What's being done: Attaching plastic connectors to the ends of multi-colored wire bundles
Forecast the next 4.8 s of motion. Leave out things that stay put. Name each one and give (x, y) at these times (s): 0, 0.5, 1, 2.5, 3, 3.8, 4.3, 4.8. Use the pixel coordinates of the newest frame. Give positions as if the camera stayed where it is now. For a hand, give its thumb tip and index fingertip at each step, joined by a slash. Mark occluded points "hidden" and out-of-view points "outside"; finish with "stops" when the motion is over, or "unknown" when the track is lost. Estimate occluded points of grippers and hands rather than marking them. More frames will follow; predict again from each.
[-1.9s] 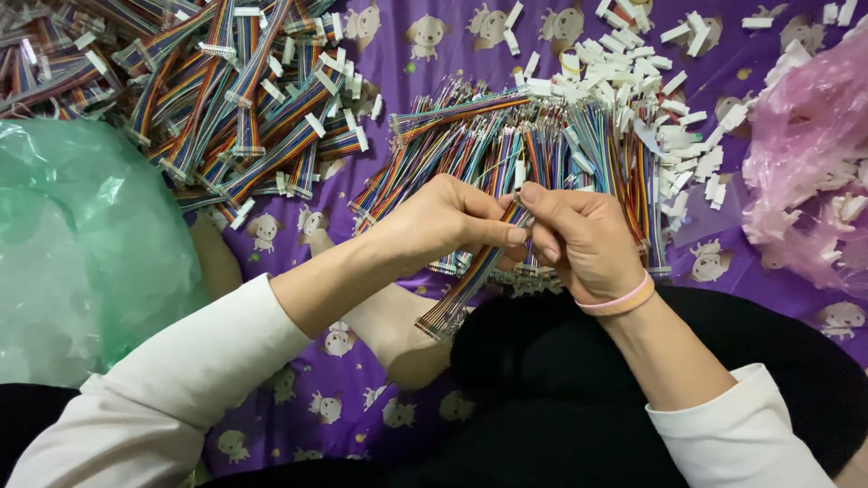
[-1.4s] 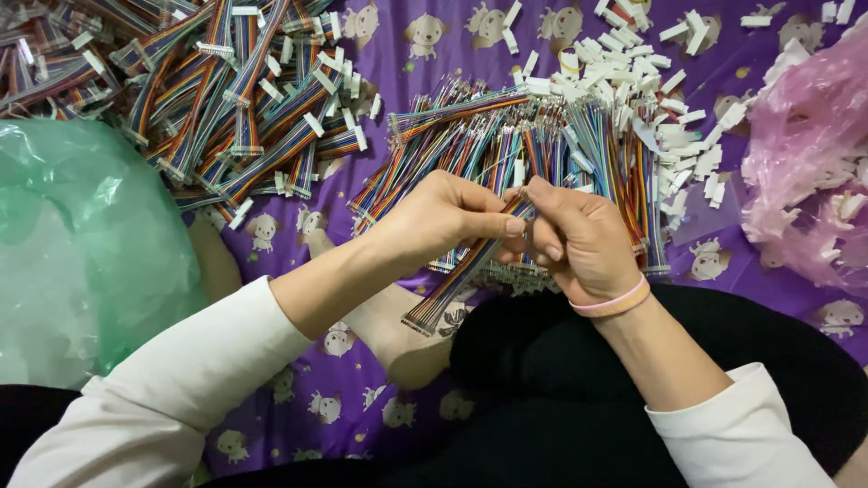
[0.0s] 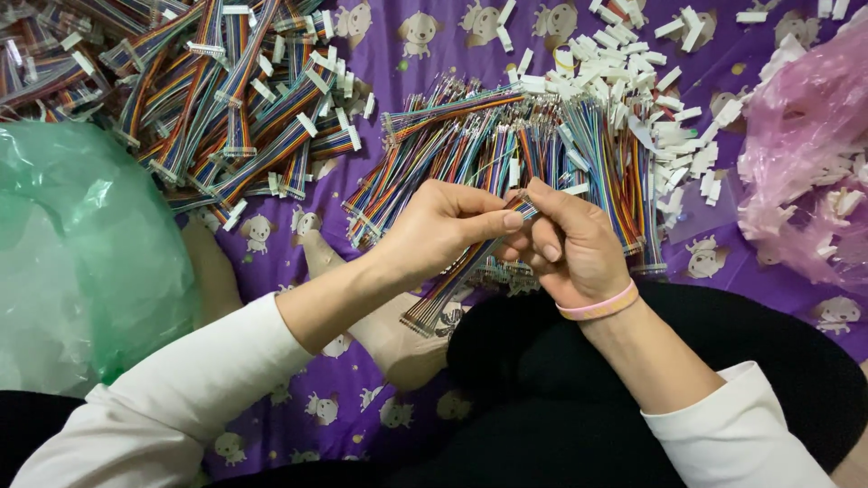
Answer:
multi-colored wire bundle: (461, 268) (445, 257) (438, 253) (408, 253) (404, 255) (406, 254) (466, 216) (476, 215)
white plastic connector: hidden (559, 244) (528, 214) (503, 236) (496, 235) (494, 229) (499, 219) (495, 219)
left hand: (525, 218)/(528, 224) (513, 215)/(513, 219) (506, 236)/(510, 233) (480, 254)/(477, 255) (476, 251)/(473, 253) (476, 241)/(481, 256) (476, 228)/(467, 247) (483, 226)/(479, 249)
right hand: (532, 177)/(538, 234) (539, 178)/(505, 189) (511, 227)/(504, 195) (512, 240)/(501, 226) (499, 240)/(496, 226) (491, 234)/(495, 223) (498, 219)/(500, 209) (493, 218)/(493, 214)

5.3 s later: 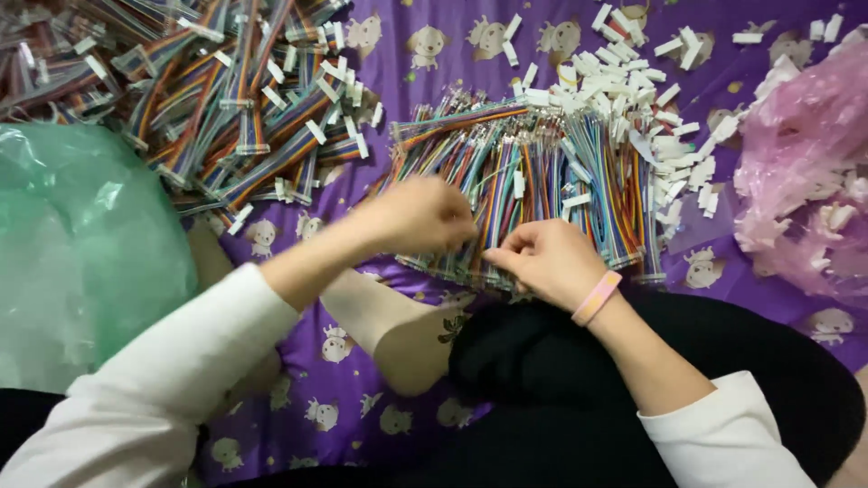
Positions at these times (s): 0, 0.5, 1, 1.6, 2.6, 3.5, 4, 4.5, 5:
multi-colored wire bundle: hidden (497, 216) (515, 156) (500, 147) (472, 275) (446, 243) (447, 264) (431, 269) (421, 267)
white plastic connector: hidden hidden hidden hidden hidden (542, 224) (504, 223) (502, 244) (513, 245)
left hand: (474, 229)/(467, 235) (495, 217)/(483, 237) (517, 225)/(515, 243) (510, 186)/(518, 196) (529, 234)/(529, 244) (504, 207)/(506, 212) (506, 254)/(511, 254) (499, 271)/(500, 272) (485, 266)/(489, 266)
right hand: (490, 256)/(500, 264) (490, 257)/(493, 280) (518, 223)/(515, 229) (504, 239)/(511, 247) (531, 195)/(518, 211) (540, 218)/(526, 168) (510, 235)/(501, 227) (511, 253)/(498, 237) (526, 247)/(508, 236)

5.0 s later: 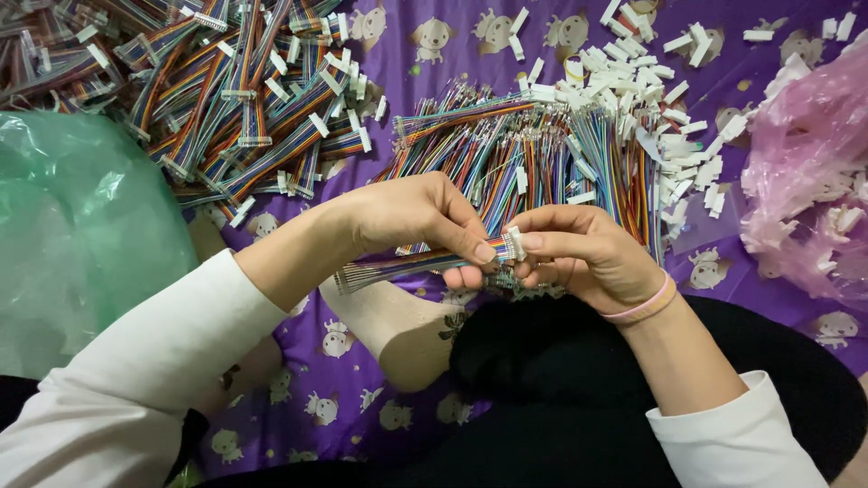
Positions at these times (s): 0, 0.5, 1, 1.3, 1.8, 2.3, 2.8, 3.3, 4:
multi-colored wire bundle: (423, 263) (418, 255) (412, 254) (411, 248) (412, 234) (421, 210) (418, 216) (428, 216) (484, 195)
white plastic connector: (517, 243) (511, 236) (508, 234) (506, 230) (500, 220) (503, 194) (500, 198) (501, 205) (508, 193)
left hand: (489, 263)/(493, 263) (489, 254)/(485, 256) (486, 253)/(483, 255) (483, 241)/(480, 247) (481, 230)/(479, 236) (488, 208)/(483, 213) (482, 211)/(481, 214) (483, 212)/(488, 226) (484, 195)/(469, 213)
right hand: (529, 245)/(512, 233) (518, 236)/(505, 223) (514, 233)/(502, 220) (511, 234)/(502, 221) (504, 221)/(492, 214) (505, 193)/(500, 186) (500, 198)/(498, 192) (501, 207)/(501, 199) (508, 190)/(507, 186)

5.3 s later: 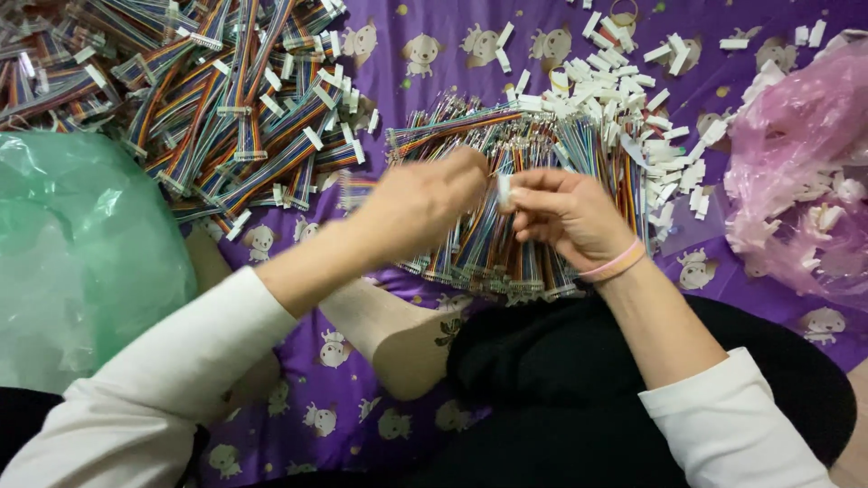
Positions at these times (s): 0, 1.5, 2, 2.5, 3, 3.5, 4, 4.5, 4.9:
handful of white plastic connectors: hidden hidden (605, 198) (665, 169) (658, 169) (651, 169) (644, 168) (642, 185) (640, 195)
stack of multi-colored wire bundles: (518, 169) (518, 169) (518, 169) (518, 169) (518, 169) (518, 169) (518, 169) (518, 169) (517, 213)
left hand: (474, 192)/(474, 189) (544, 227)/(551, 219) (552, 168)/(562, 166) (565, 182)/(574, 171) (577, 188)/(575, 153) (587, 182)/(575, 154) (570, 183)/(571, 162) (612, 190)/(634, 159) (524, 310)/(554, 297)
right hand: (512, 195)/(508, 188) (566, 221)/(562, 203) (604, 204)/(609, 194) (688, 142)/(668, 153) (575, 204)/(590, 201) (585, 189)/(590, 193) (649, 153)/(654, 175) (588, 153)/(568, 150) (628, 132)/(612, 167)

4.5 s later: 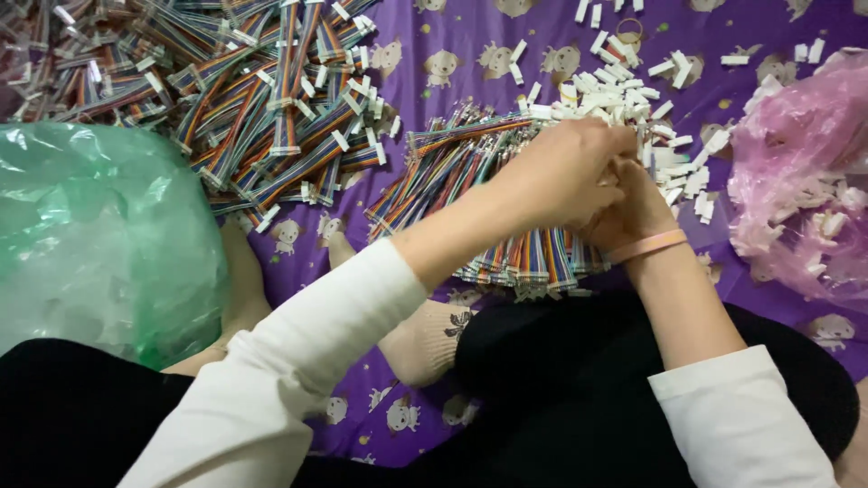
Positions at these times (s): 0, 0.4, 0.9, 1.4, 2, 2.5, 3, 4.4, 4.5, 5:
stack of multi-colored wire bundles: (502, 197) (523, 199) (518, 178) (517, 174) (527, 151) stops
left hand: (611, 184)/(632, 157) (529, 301)/(558, 290) (543, 287)/(578, 268) (582, 287)/(638, 277) (569, 281)/(581, 278) (673, 204)/(652, 198) (581, 226)/(573, 225) (471, 122)/(487, 137) (475, 114)/(490, 132) (479, 106)/(489, 111)
right hand: (592, 157)/(573, 154) (627, 135)/(614, 167) (646, 118)/(623, 146) (645, 113)/(621, 139) (662, 139)/(635, 143) (603, 147)/(579, 164) (651, 130)/(631, 131) (497, 246)/(516, 263) (507, 247)/(522, 260) (499, 258)/(515, 274)

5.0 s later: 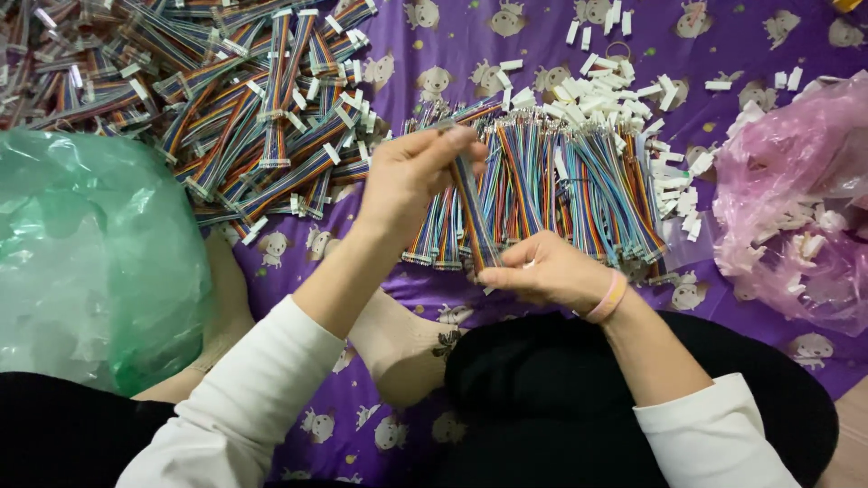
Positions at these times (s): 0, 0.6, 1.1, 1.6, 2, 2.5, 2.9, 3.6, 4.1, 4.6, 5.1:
handful of white plastic connectors: hidden hidden (563, 212) (561, 221) (560, 228) (558, 238) (555, 234) (554, 239) (551, 241) (550, 245) (552, 231)
multi-colored wire bundle: (471, 206) (484, 265) (484, 267) (483, 265) (488, 261) (485, 260) (485, 258) (481, 260) (474, 260) (480, 262) (461, 245)
left hand: (467, 131)/(477, 135) (516, 229)/(521, 227) (516, 228)/(519, 228) (513, 228)/(512, 227) (516, 219)/(514, 224) (513, 213)/(512, 217) (512, 215)/(511, 218) (509, 217)/(507, 220) (513, 225)/(507, 229) (527, 220)/(528, 226) (512, 212)/(516, 215)
right hand: (486, 279)/(501, 294) (521, 207)/(514, 201) (517, 210)/(516, 204) (516, 200)/(512, 203) (520, 190)/(520, 198) (526, 179)/(533, 213) (524, 185)/(535, 216) (530, 189)/(520, 205) (521, 184)/(525, 226) (517, 191)/(514, 202) (531, 211)/(522, 192)

